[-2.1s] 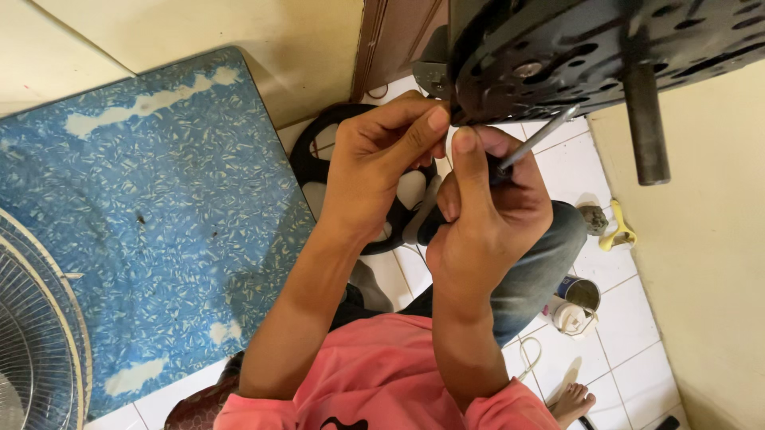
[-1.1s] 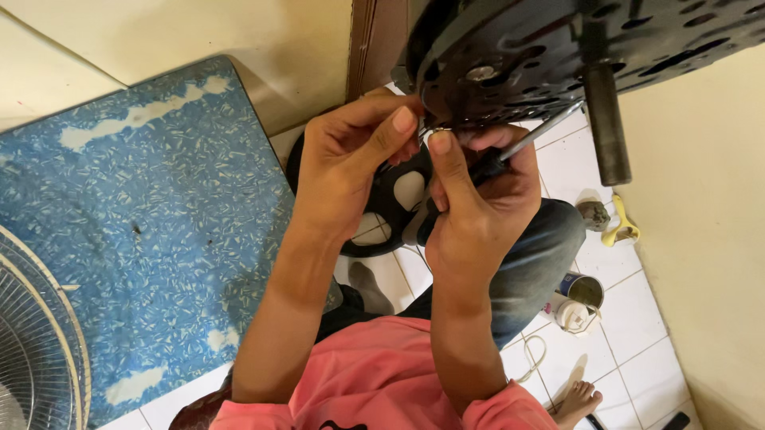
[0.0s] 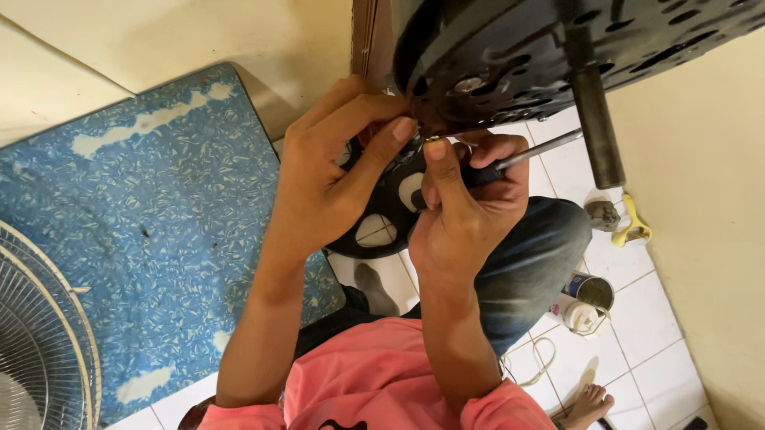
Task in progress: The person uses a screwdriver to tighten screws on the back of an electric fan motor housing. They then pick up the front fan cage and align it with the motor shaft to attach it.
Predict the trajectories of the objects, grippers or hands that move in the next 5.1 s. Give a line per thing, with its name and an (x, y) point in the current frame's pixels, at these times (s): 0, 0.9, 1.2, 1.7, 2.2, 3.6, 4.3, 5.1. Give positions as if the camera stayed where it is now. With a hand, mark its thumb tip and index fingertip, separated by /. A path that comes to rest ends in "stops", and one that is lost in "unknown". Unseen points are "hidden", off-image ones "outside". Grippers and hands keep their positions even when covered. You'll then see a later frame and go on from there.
black-handled screwdriver: (502, 165) (494, 166) (490, 163) (489, 163) (466, 191) (474, 219) (482, 230) (397, 243)
small silver screw: (433, 139) (418, 145) (417, 144) (415, 145) (415, 140) hidden hidden hidden
left hand: (407, 124)/(401, 122) (393, 134)/(401, 138) (388, 136)/(401, 134) (391, 145)/(402, 135) (400, 145)/(408, 134) (415, 137)/(427, 122) (330, 163)/(348, 167) (336, 253)/(345, 242)
right hand: (438, 144)/(480, 162) (424, 147)/(457, 163) (421, 149)/(452, 162) (420, 152)/(455, 159) (450, 213)/(466, 145) (463, 231)/(486, 193) (473, 246)/(492, 210) (399, 265)/(405, 232)

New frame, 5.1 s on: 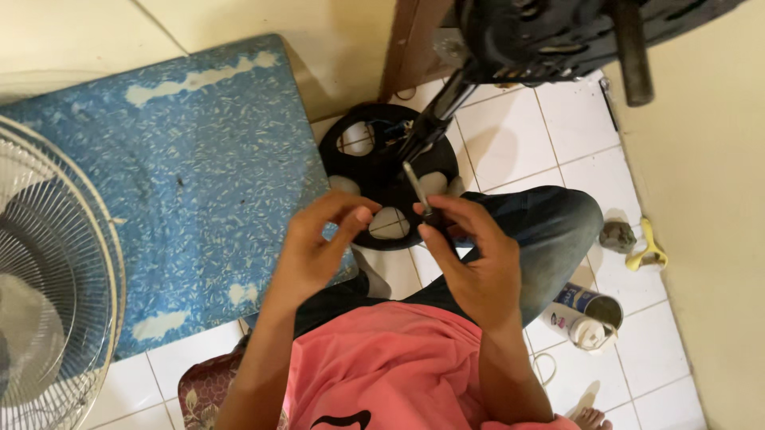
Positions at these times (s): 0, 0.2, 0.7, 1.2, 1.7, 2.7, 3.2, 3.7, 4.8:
black-handled screwdriver: (424, 207) (377, 207) (327, 210) (259, 172) (250, 147) (247, 144) (246, 136) (244, 127) (388, 195)
left hand: (365, 212)/(372, 205) (358, 226)/(372, 212) (317, 209)/(324, 204) (259, 167)/(251, 163) (251, 146)/(241, 142) (249, 145)/(237, 138) (246, 134)/(237, 131) (243, 119)/(242, 119) (434, 197)/(441, 176)
right hand: (424, 228)/(433, 196) (377, 238)/(384, 209) (326, 228)/(322, 194) (342, 149)/(342, 141) (350, 153)/(354, 143) (347, 147)/(348, 145) (337, 144)/(344, 129) (350, 142)/(353, 119) (481, 270)/(440, 201)

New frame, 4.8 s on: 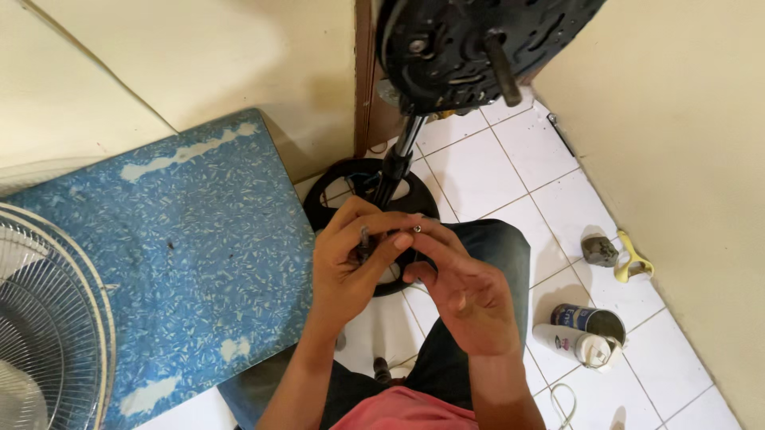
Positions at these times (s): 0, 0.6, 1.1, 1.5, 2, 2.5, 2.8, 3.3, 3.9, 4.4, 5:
black-handled screwdriver: (363, 242) (379, 238) (364, 170) (379, 133) (377, 125) (374, 128) (373, 129) (366, 135) (362, 129) stops
small silver screw: (417, 228) (434, 218) (423, 156) (419, 130) (417, 119) (416, 128) (416, 132) (415, 131) (414, 128) (417, 131) (419, 134)
left hand: (406, 238)/(409, 218) (420, 218)/(421, 206) (401, 156)/(404, 152) (392, 111)/(394, 151) (397, 107)/(408, 126) (393, 107)/(395, 136) (393, 109)/(394, 139) (391, 120)/(401, 131) (388, 120)/(394, 128) (400, 128)/(403, 129) (397, 128)/(398, 134)
right hand: (457, 300)/(413, 241) (441, 235)/(448, 208) (428, 161)/(438, 148) (422, 132)/(432, 123) (419, 124)/(433, 115) (423, 136)/(449, 122) (432, 131)/(446, 113) (426, 133)/(444, 125) (418, 133)/(444, 115) (422, 136)/(444, 116) (428, 135)/(447, 122)

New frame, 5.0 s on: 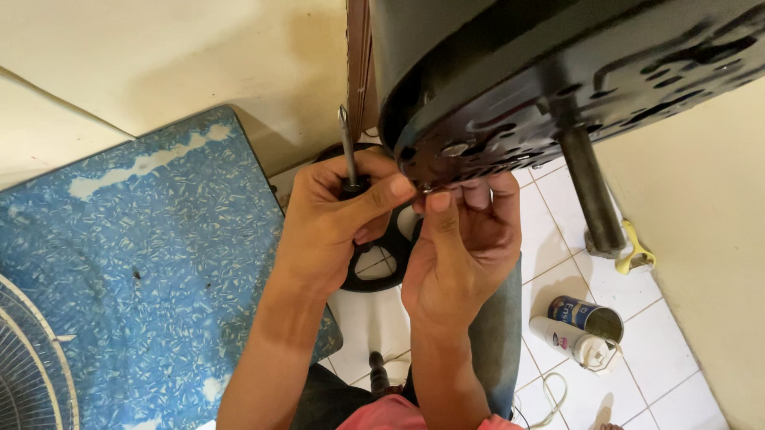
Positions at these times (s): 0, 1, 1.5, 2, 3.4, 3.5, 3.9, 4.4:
black-handled screwdriver: (351, 176) (348, 179) (346, 184) (341, 204) (338, 193) (343, 187) (343, 182) (339, 180)
left hand: (399, 180)/(400, 185) (406, 176)/(407, 172) (408, 173)/(406, 171) (401, 189)/(402, 159) (386, 177)/(399, 169) (392, 169)/(402, 172) (385, 170)/(385, 176) (392, 167)/(394, 171)
right hand: (441, 195)/(467, 176) (440, 184)/(466, 183) (433, 175)/(441, 181) (432, 189)/(445, 183) (429, 188)/(444, 174) (427, 188)/(442, 174) stops

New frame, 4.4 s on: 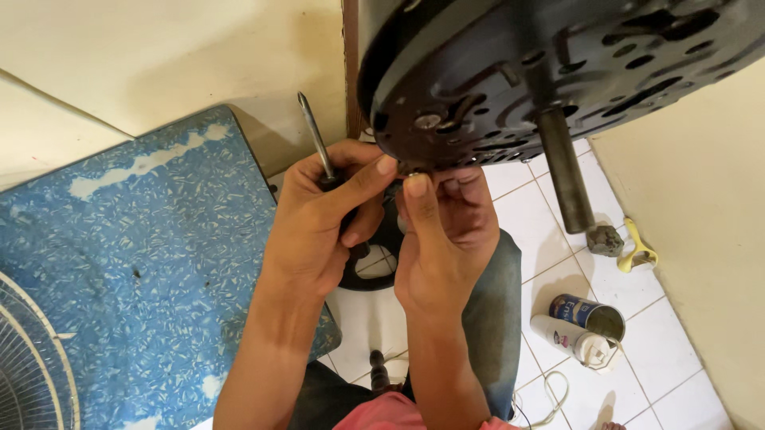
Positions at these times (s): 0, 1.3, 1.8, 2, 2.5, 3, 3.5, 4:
black-handled screwdriver: (330, 177) (331, 196) (333, 201) (341, 209) (347, 200) (343, 200) (367, 218) (464, 251)
left hand: (383, 163)/(385, 167) (393, 177)/(393, 158) (396, 180)/(391, 160) (400, 174)/(392, 158) (403, 169)/(396, 161) (403, 169)/(397, 160) (401, 173)/(393, 156) (401, 172)/(390, 152)
right hand: (416, 182)/(430, 172) (421, 178)/(434, 158) (424, 180)/(435, 155) (425, 178)/(433, 154) (436, 203)/(441, 183) (367, 248)/(389, 192) (386, 272)/(385, 237) (463, 277)/(482, 254)

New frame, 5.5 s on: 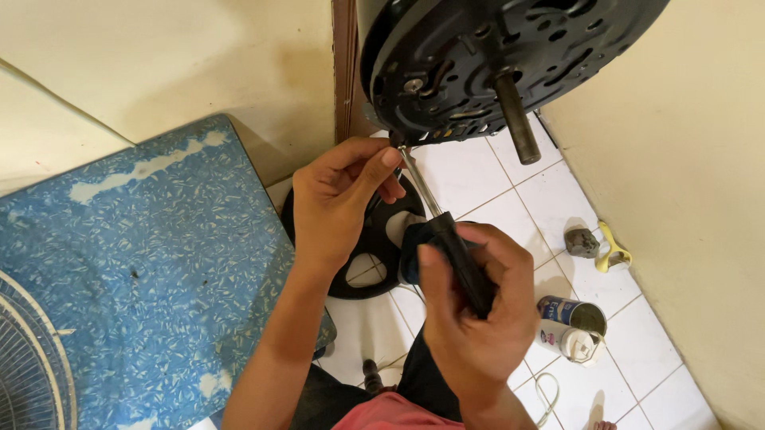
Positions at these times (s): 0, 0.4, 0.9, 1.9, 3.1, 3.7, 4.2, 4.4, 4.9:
black-handled screwdriver: (445, 227) (434, 229) (437, 226) (427, 232) (440, 232) (438, 237) stops
small silver screw: (403, 147) (400, 145) (403, 145) (395, 148) (397, 157) (399, 164) (393, 168) stops
left hand: (393, 154)/(399, 154) (387, 151)/(393, 151) (390, 150)/(394, 152) (394, 174)/(407, 180) (370, 143)/(390, 157) (372, 152)/(396, 154) (365, 157)/(382, 167) (365, 155)/(379, 173) (357, 152)/(379, 157)
right hand: (430, 253)/(467, 231) (423, 250)/(456, 233) (424, 248)/(458, 234) (422, 260)/(454, 244) (443, 250)/(455, 240) (434, 251)/(453, 242) (428, 255)/(459, 231) (432, 252)/(450, 238) (425, 255)/(460, 229)

